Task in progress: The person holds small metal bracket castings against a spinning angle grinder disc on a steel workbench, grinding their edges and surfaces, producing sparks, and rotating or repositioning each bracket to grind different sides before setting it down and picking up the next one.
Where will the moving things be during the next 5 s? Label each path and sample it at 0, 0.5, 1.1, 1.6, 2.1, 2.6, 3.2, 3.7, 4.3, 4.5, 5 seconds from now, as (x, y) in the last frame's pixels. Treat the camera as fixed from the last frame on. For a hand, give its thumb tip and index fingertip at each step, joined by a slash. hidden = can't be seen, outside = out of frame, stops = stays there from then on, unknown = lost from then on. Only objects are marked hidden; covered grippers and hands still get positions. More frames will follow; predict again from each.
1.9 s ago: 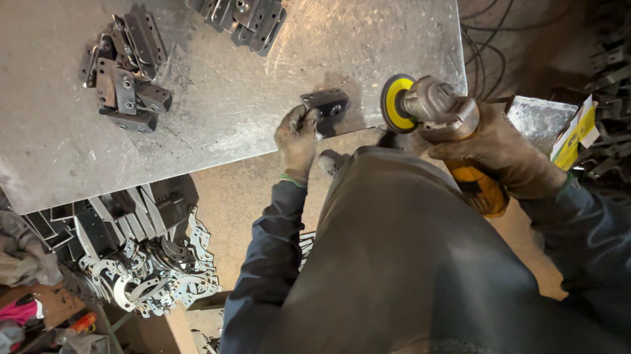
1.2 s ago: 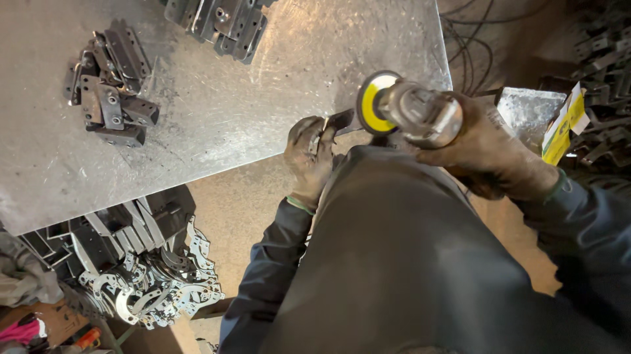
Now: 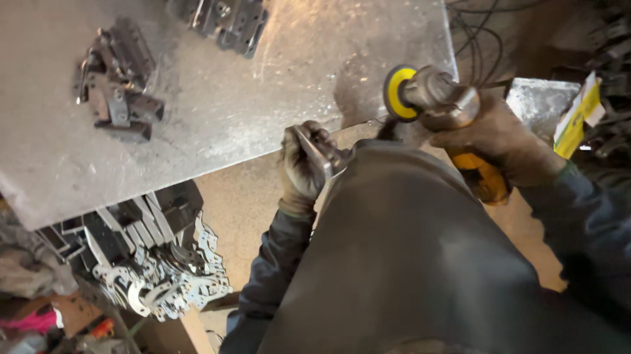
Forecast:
yellow angle grinder: (450, 120) (460, 121) (458, 121) (440, 118) (396, 127) (438, 110) (448, 119) (428, 124) (438, 131) (437, 134) (457, 128)
steel angle bracket with holes: (317, 152) (320, 140) (317, 126) (340, 131) (349, 149) (350, 137) (331, 114) (352, 136) (350, 128) (351, 128) (316, 114)
left hand: (285, 131)/(309, 129) (296, 123)/(316, 111) (322, 131)/(320, 115) (342, 157)/(337, 126) (361, 152)/(357, 129) (346, 149)/(342, 127) (320, 120)/(321, 104) (349, 143)/(349, 118) (343, 142)/(339, 120) (339, 145)/(331, 122) (306, 113)/(296, 107)
right hand: (434, 141)/(425, 113) (443, 143)/(439, 117) (439, 146)/(436, 119) (424, 148)/(418, 111) (392, 166)/(393, 98) (421, 136)/(416, 99) (432, 147)/(436, 111) (415, 158)/(422, 103) (421, 160)/(417, 125) (419, 159)/(416, 130) (441, 155)/(435, 121)

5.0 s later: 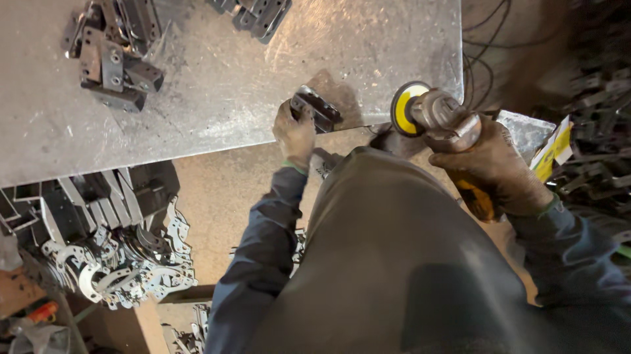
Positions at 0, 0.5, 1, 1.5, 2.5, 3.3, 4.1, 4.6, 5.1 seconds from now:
yellow angle grinder: (452, 138) (446, 134) (390, 127) (427, 130) (438, 140) (439, 145) (437, 149) (452, 141) (444, 137)
steel angle bracket with holes: (315, 108) (335, 112) (343, 137) (340, 126) (337, 116) (349, 142) (346, 128) (346, 126) (345, 119)
left hand: (306, 105)/(297, 99) (322, 112)/(328, 120) (338, 136)/(340, 133) (326, 139)/(332, 135) (325, 119)/(327, 103) (344, 145)/(346, 124) (333, 139)/(335, 114) (345, 130)/(337, 114) (349, 123)/(339, 113)
right hand: (434, 160)/(432, 129) (428, 159)/(428, 122) (383, 158)/(398, 99) (407, 153)/(421, 112) (419, 162)/(445, 115) (422, 172)/(418, 138) (420, 175)/(417, 143) (434, 166)/(443, 123) (432, 165)/(428, 128)

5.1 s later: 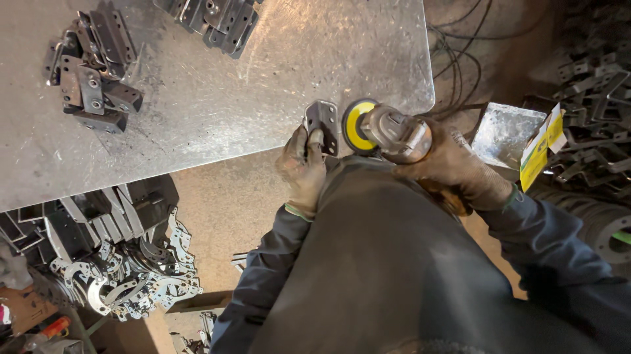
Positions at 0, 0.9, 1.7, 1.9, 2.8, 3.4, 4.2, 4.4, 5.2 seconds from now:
yellow angle grinder: (406, 144) (480, 91) (405, 52) (401, 35) (363, 47) (337, 49) (271, 40) (267, 39) (313, 78)
steel angle bracket with holes: (322, 126) (321, 128) outside stops
steel angle bracket with two nuts: (92, 91) (92, 91) (92, 91) (92, 91) (92, 91) (92, 91) (92, 91) (92, 91) (80, 78)
left hand: (316, 135)/(307, 125) (328, 127)/(349, 120) (248, 21)/(249, 16) (316, 72)/(319, 60) (416, 109)/(394, 71) (354, 95)/(365, 71) (307, 123)/(295, 80) (296, 124)/(296, 87) (97, 84)/(90, 65)
right hand: (396, 172)/(391, 135) (465, 113)/(460, 90) (389, 75)/(389, 51) (383, 58)/(382, 32) (382, 104)/(377, 60) (361, 119)/(357, 70) (254, 72)/(241, 36) (252, 68)/(244, 39) (298, 95)/(307, 68)

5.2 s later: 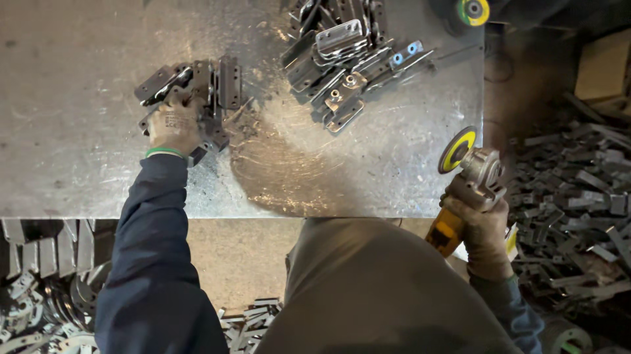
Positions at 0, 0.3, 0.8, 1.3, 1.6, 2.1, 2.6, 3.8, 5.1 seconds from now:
yellow angle grinder: (467, 193) (481, 210) (501, 226) (510, 233) (494, 229) (465, 224) (435, 226) (411, 219) (393, 213)
steel angle bracket with two nuts: (187, 113) (189, 113) (345, 179) (370, 208) (373, 218) (385, 221) (382, 218) (383, 217) (376, 217)
left hand: (194, 121)/(195, 102) (202, 128)/(194, 120) (345, 172)/(337, 174) (370, 226)/(364, 223) (372, 238)/(373, 230) (378, 238)/(376, 234) (372, 233)/(373, 228) (371, 229)/(368, 228) (375, 227)/(372, 216)
right hand: (450, 201)/(458, 182) (462, 220)/(473, 197) (481, 234)/(494, 207) (491, 245)/(499, 219) (477, 246)/(488, 218) (457, 248)/(466, 209) (438, 251)/(441, 209) (410, 245)/(414, 202) (404, 239)/(394, 197)

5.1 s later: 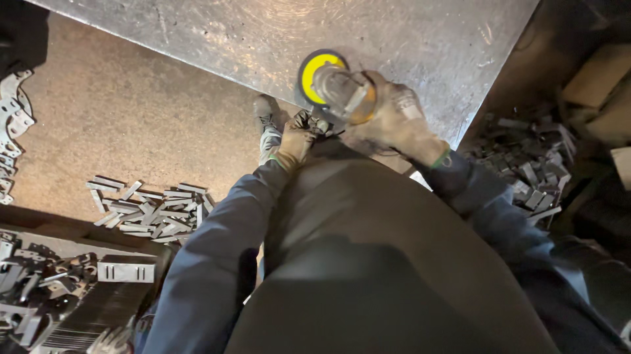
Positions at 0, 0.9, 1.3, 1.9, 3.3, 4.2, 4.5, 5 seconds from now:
yellow angle grinder: (347, 96) (335, 95) (330, 98) (355, 90) (389, 124) (387, 169) (417, 169) (439, 168)
steel angle bracket with two nuts: (327, 118) (325, 120) (321, 123) (333, 114) (325, 115) (330, 116) (331, 116) (349, 134)
left hand: (322, 124)/(323, 110) (328, 118)/(324, 111) (324, 119)/(326, 111) (323, 123)/(321, 114) (315, 126)/(312, 118) (319, 127)/(317, 118) (319, 133)/(312, 131) (336, 143)/(336, 136)
right hand: (348, 132)/(357, 79) (343, 126)/(346, 71) (338, 128)/(340, 70) (355, 124)/(368, 76) (382, 156)/(404, 112) (389, 196)/(394, 147) (411, 197)/(425, 153) (428, 196)/(441, 158)

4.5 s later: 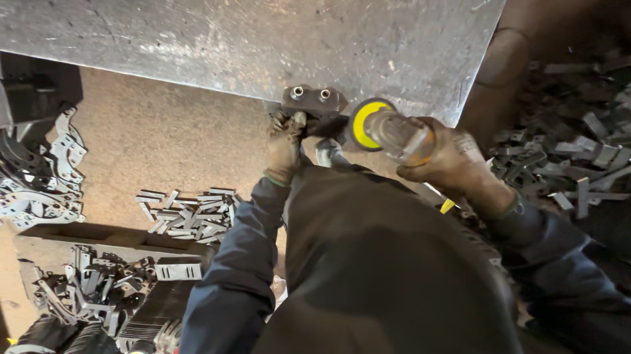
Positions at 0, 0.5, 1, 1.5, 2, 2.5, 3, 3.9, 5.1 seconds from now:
yellow angle grinder: (406, 141) (431, 136) (438, 147) (466, 158) (458, 150) (437, 142) (440, 142) (455, 136) (461, 126)
steel angle bracket with two nuts: (312, 98) (327, 114) (365, 149) (393, 169) (372, 143) (358, 134) (368, 140) (374, 141) (380, 130)
left hand: (302, 118)/(294, 117) (313, 127)/(313, 118) (361, 165)/(361, 148) (374, 187)/(388, 172) (365, 158)/(371, 143) (347, 135)/(348, 132) (346, 137)/(356, 129) (363, 166)/(369, 140) (364, 127)/(368, 128)
right hand: (401, 173)/(416, 121) (421, 171)/(434, 123) (425, 179)/(430, 128) (452, 187)/(437, 150) (444, 180)/(434, 139) (427, 176)/(447, 118) (432, 179)/(448, 121) (434, 170)/(448, 114) (442, 160)/(455, 113)

